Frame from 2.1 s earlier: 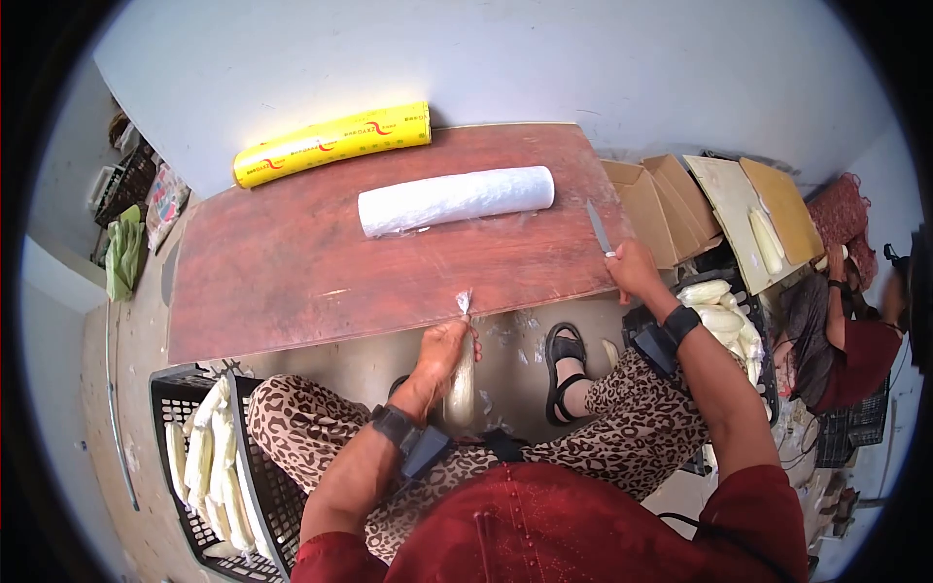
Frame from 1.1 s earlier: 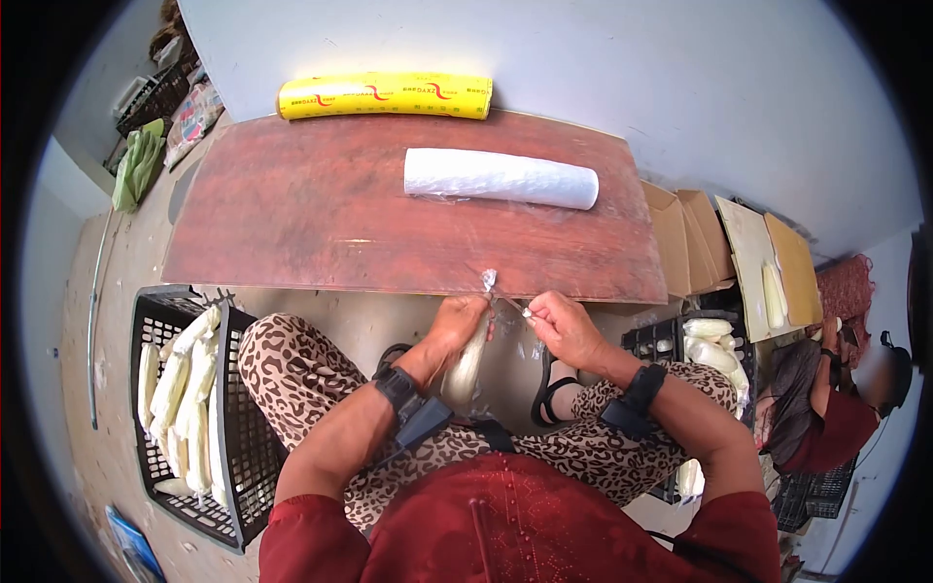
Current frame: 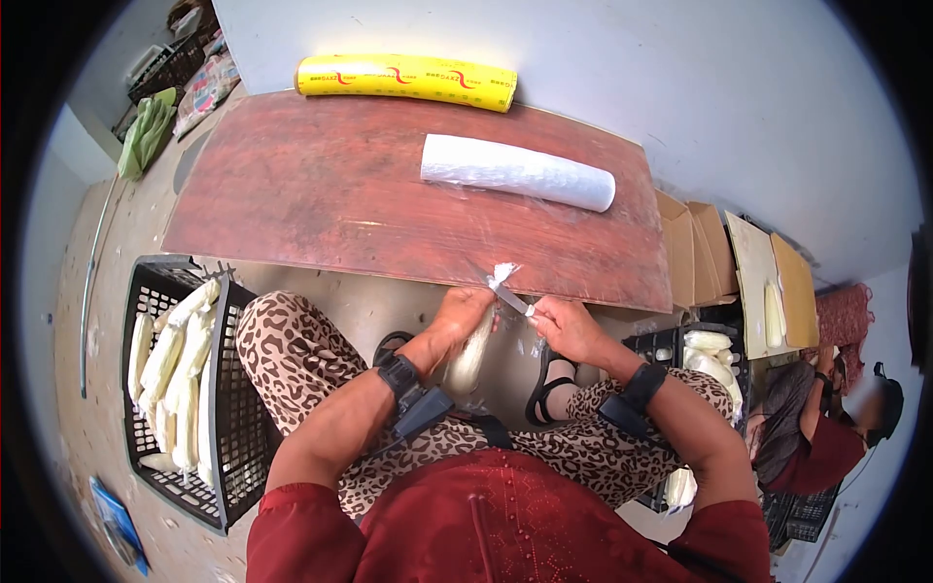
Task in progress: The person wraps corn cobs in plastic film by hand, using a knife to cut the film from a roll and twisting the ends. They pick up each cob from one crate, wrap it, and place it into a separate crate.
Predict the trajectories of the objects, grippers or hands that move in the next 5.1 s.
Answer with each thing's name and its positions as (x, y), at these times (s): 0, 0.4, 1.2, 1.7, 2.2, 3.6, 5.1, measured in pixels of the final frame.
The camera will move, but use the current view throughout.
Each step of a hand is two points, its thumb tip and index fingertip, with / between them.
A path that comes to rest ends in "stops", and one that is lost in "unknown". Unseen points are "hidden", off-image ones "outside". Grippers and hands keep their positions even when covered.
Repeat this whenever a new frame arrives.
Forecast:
plastic-wrapped corn cob: (471, 351) (471, 351) (473, 350) (469, 350) (470, 351) (475, 375) (498, 340)
knife with orange handle: (526, 309) (524, 295) (511, 290) (532, 305) (525, 304) (512, 289) (580, 231)
left hand: (495, 291)/(499, 306) (497, 286)/(499, 306) (497, 286)/(500, 305) (496, 291)/(496, 309) (496, 288)/(497, 308) (500, 323)/(506, 337) (538, 298)/(540, 317)
right hand: (531, 319)/(536, 318) (530, 307)/(535, 307) (527, 313)/(531, 302) (551, 329)/(550, 317) (538, 329)/(544, 317) (530, 317)/(532, 304) (550, 255)/(561, 272)

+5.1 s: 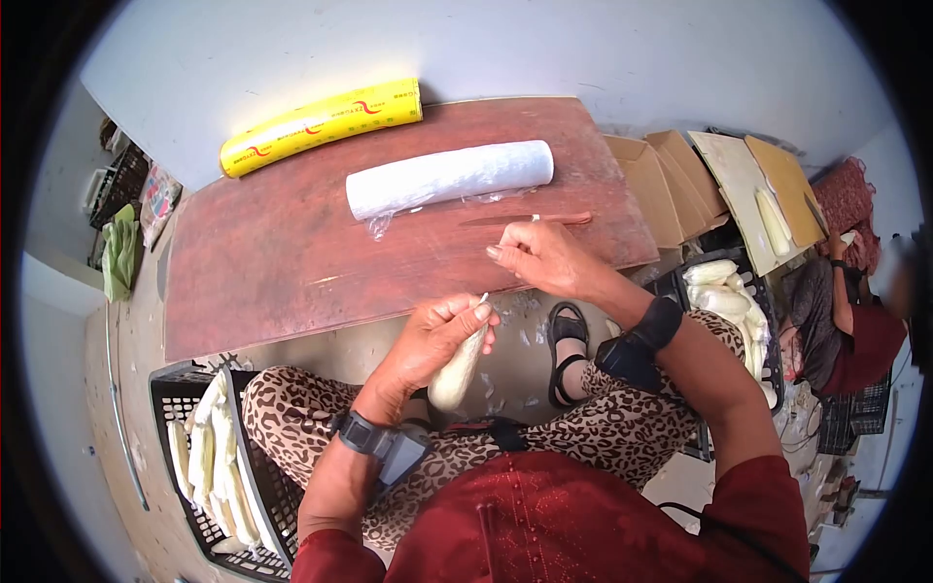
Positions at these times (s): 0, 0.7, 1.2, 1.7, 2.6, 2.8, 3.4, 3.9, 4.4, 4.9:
plastic-wrapped corn cob: (459, 361) (462, 353) (455, 344) (402, 319) (375, 308) (396, 307) (471, 332) (476, 326) (461, 338) (455, 336)
left hand: (486, 307)/(497, 323) (490, 306)/(499, 311) (437, 271)/(461, 283) (349, 255)/(365, 262) (305, 271)/(321, 254) (330, 262)/(344, 264) (493, 345)/(487, 319) (502, 325)/(493, 282) (474, 318)/(475, 278) (465, 314)/(472, 273)
right hand: (490, 256)/(512, 266) (480, 287)/(501, 301) (457, 275)/(463, 276) (400, 296)/(402, 262) (433, 337)/(422, 301) (449, 331)/(444, 305) (472, 275)/(481, 304) (476, 262)/(480, 268) (476, 223)/(479, 223) (487, 232)/(483, 228)

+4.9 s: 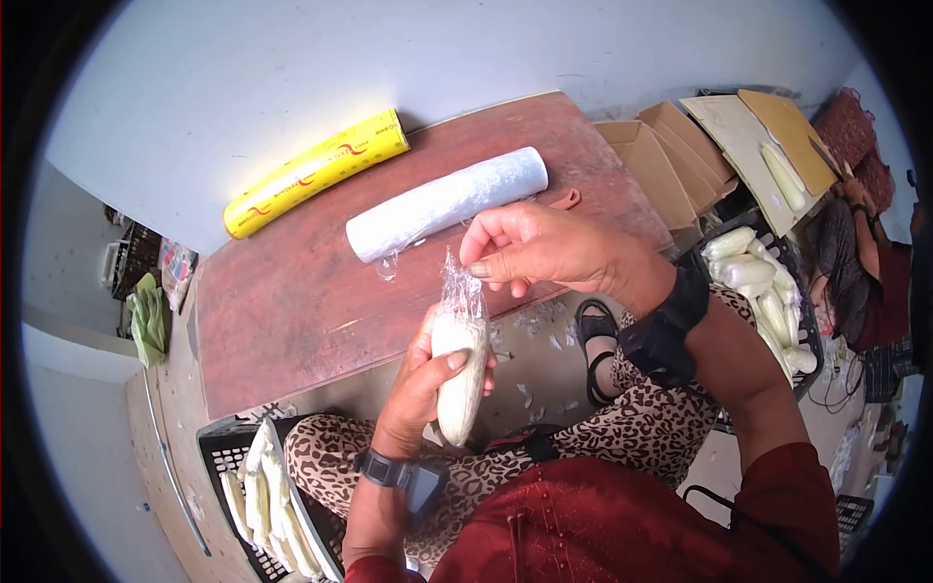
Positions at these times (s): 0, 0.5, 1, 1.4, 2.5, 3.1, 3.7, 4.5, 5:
plastic-wrapped corn cob: (459, 376) (469, 382) (470, 380) (464, 385) (472, 387) (475, 389) (476, 400) (498, 362) (490, 369)
left hand: (466, 353)/(470, 307) (475, 364)/(482, 315) (474, 362)/(483, 310) (467, 363)/(478, 314) (472, 370)/(493, 320) (477, 369)/(495, 318) (471, 380)/(511, 340) (492, 346)/(494, 298) (500, 361)/(508, 327)
right hand: (470, 273)/(469, 265) (502, 212)/(506, 207) (495, 290)/(499, 283) (492, 279)/(494, 265) (507, 253)/(493, 237) (518, 240)/(501, 216) (515, 339)/(454, 305) (515, 289)/(523, 291) (513, 303)/(506, 297)

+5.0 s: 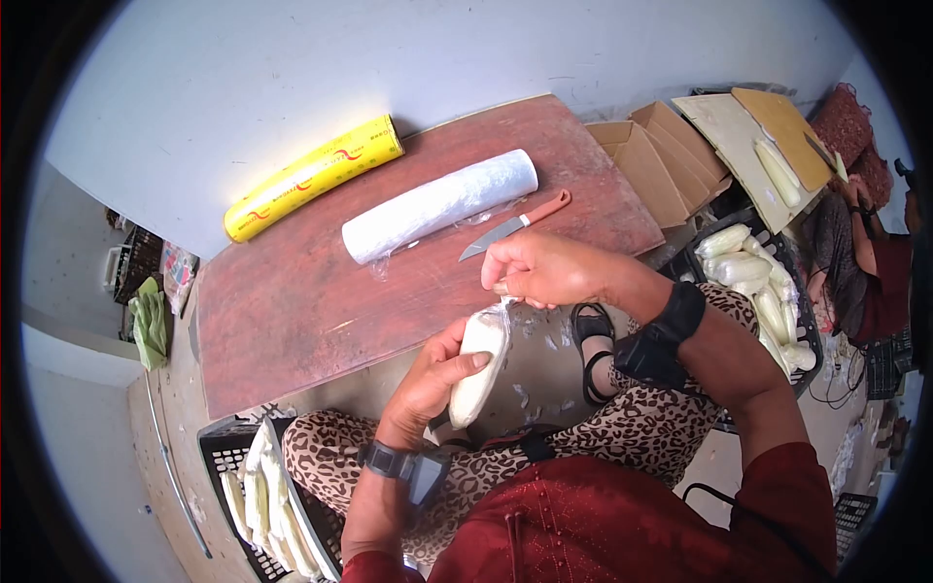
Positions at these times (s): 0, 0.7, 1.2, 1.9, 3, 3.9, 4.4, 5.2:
plastic-wrapped corn cob: (480, 363) (480, 363) (479, 342) (477, 361) (484, 348) (487, 345) (467, 355) (484, 333)
left hand: (489, 355)/(499, 323) (491, 362)/(495, 321) (505, 370)/(489, 325) (495, 364)/(493, 317) (466, 330)/(469, 300) (483, 331)/(479, 301) (477, 351)/(462, 314) (479, 309)/(486, 285)
right hand: (501, 298)/(495, 292) (506, 297)/(501, 287) (502, 310)/(486, 306) (493, 310)/(498, 308) (490, 286)/(496, 289) (484, 286)/(495, 285) (459, 305)/(470, 301) (481, 271)/(494, 272)

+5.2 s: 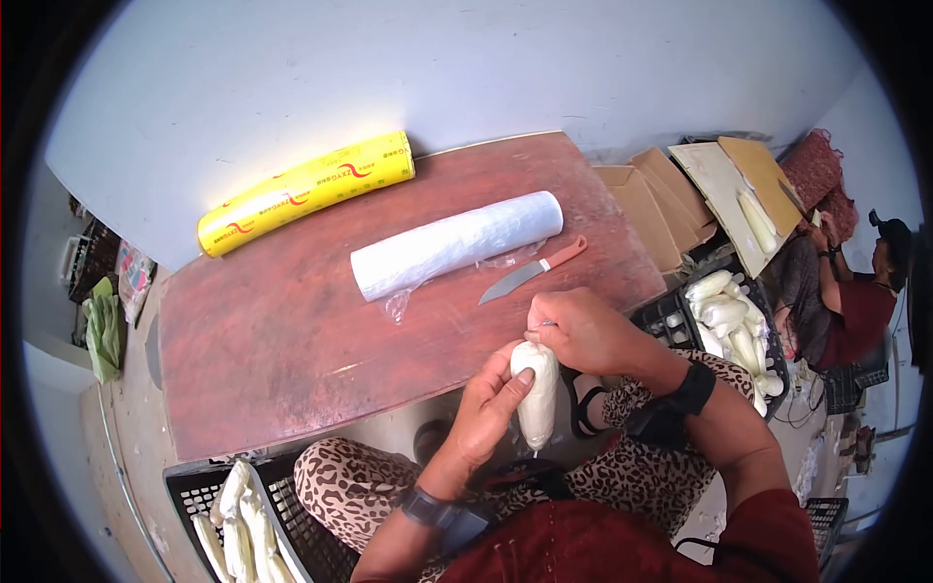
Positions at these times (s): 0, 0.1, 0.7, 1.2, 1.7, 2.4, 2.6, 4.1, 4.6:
plastic-wrapped corn cob: (535, 394) (537, 395) (508, 405) (498, 387) (495, 381) (481, 398) (480, 393) (511, 424) (510, 426)
left hand: (535, 371)/(533, 343) (541, 374)/(536, 345) (528, 395)/(515, 361) (517, 396)/(495, 370) (513, 383)/(495, 371) (490, 385)/(487, 390) (491, 381)/(489, 384) (483, 365)/(497, 373) (488, 366)/(505, 376)
right hand: (534, 331)/(543, 331) (539, 330)/(551, 331) (523, 354)/(529, 354) (495, 360)/(498, 363) (492, 356)/(499, 361) (476, 373)/(488, 369) (476, 368)/(485, 363) (483, 352)/(486, 350) (485, 353)/(484, 349)

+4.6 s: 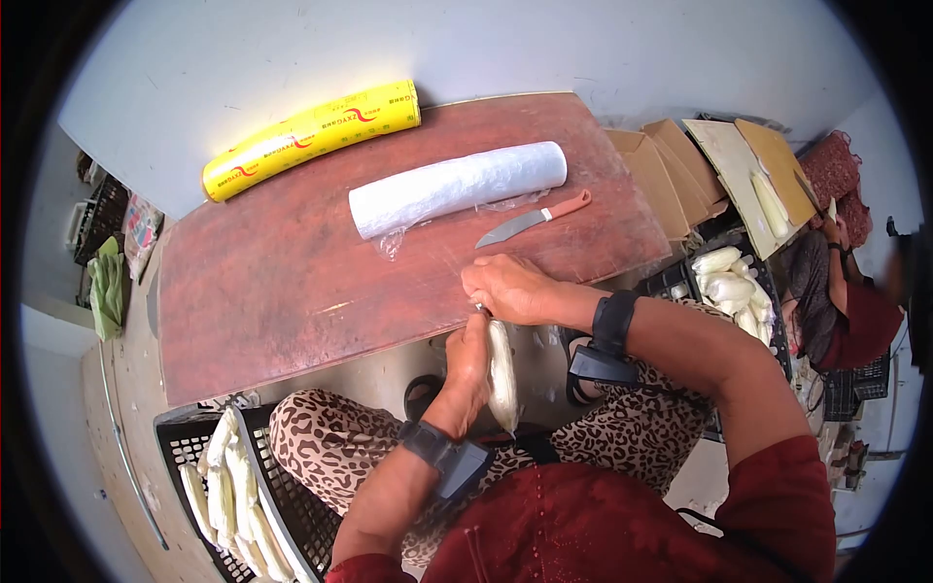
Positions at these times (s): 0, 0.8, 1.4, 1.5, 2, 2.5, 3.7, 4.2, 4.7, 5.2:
plastic-wrapped corn cob: (501, 373) (498, 371) (498, 369) (497, 369) (499, 369) (497, 368) (487, 375) (449, 344) (487, 355) (491, 357)
knife with orange handle: (542, 214) (536, 220) (504, 301) (503, 300) (503, 302) (501, 305) (559, 304) (538, 250) (578, 241) (578, 241)
left hand: (482, 309)/(499, 321) (480, 313)/(492, 325) (479, 313)/(492, 326) (479, 314)/(491, 327) (480, 315)/(492, 329) (480, 313)/(487, 328) (483, 320)/(503, 331) (422, 291)/(448, 295) (466, 278)/(506, 300) (458, 276)/(511, 304)
right hand: (479, 293)/(479, 290) (572, 235)/(559, 227) (519, 309)/(525, 303) (518, 306)/(526, 301) (520, 311)/(527, 301) (532, 315)/(527, 306) (577, 304)/(573, 301) (565, 250)/(557, 247) (502, 309)/(481, 282) (497, 317)/(498, 316)

